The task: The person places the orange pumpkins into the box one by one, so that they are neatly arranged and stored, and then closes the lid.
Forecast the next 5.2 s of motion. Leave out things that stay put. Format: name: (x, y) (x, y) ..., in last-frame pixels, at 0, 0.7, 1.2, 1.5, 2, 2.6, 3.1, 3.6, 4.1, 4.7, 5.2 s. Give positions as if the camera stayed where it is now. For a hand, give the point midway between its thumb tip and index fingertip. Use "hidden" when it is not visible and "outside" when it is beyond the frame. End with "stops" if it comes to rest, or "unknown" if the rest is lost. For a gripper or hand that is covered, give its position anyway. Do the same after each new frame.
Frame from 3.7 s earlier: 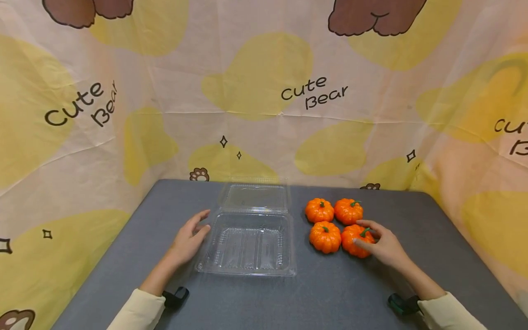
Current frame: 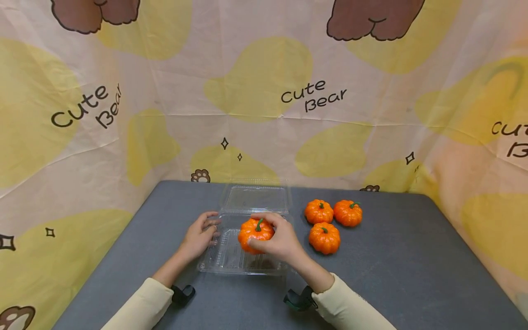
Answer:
small orange pumpkin: (257, 236) (236, 246) (232, 250) stops
right hand: (246, 230) (226, 241) (221, 246) (220, 248) (219, 249) (220, 247) (227, 245) (248, 234) (271, 224) (298, 218) (314, 222)

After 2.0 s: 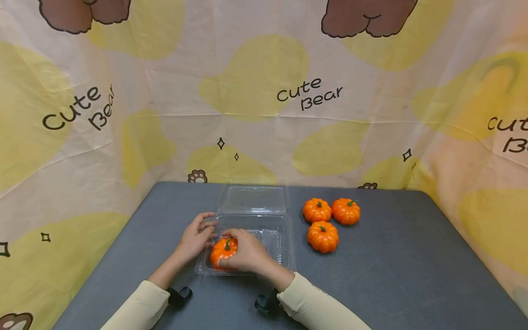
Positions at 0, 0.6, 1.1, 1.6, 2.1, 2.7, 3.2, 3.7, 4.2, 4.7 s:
right hand: (217, 250) (218, 248) (224, 246) (246, 234) (268, 224) (296, 218) (312, 221) (318, 229) stops

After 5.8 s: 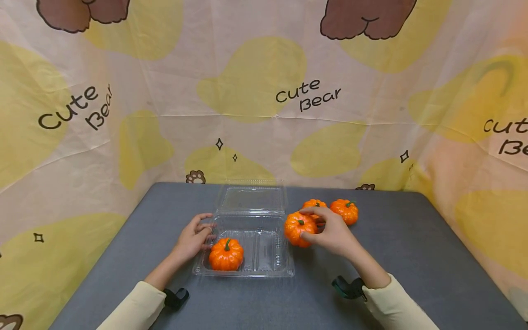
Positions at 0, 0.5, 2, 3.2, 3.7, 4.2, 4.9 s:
small orange pumpkin: (300, 229) (284, 232) (260, 254) stops
right hand: (298, 225) (280, 228) (255, 251) (256, 253) (257, 246) (267, 231) (286, 199)

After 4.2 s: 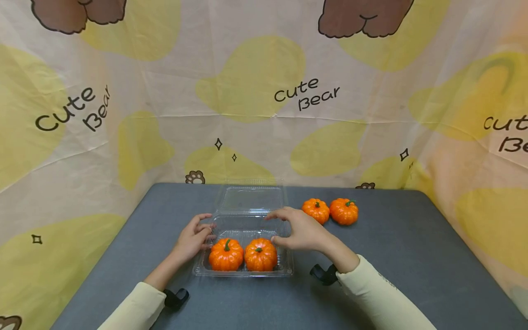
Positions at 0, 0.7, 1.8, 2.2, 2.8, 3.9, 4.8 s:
right hand: (266, 231) (285, 199) (324, 179) (336, 184) (343, 196) (345, 205) (346, 206)

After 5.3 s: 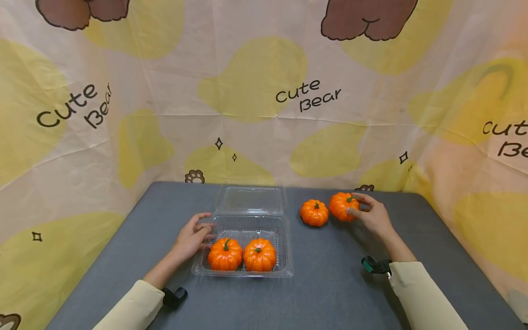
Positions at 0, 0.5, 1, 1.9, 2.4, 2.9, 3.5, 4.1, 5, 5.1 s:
small orange pumpkin: (344, 207) (336, 203) (318, 200) (278, 203) (258, 208) (244, 216) (237, 224) (235, 224) stops
right hand: (347, 201) (339, 197) (321, 195) (279, 198) (257, 204) (240, 213) (231, 224) stops

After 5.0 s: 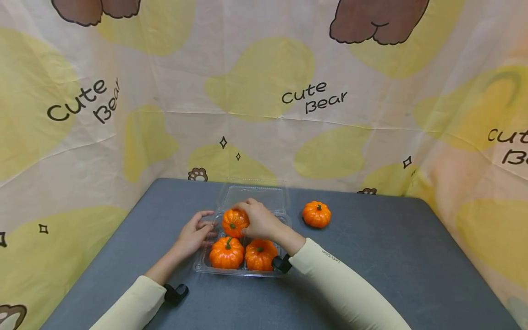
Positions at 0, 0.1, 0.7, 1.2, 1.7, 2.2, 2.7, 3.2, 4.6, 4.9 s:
right hand: (233, 222) (232, 223) (231, 224) (239, 219) (258, 207) (287, 197) (306, 194) (316, 201) (317, 208) (315, 207)

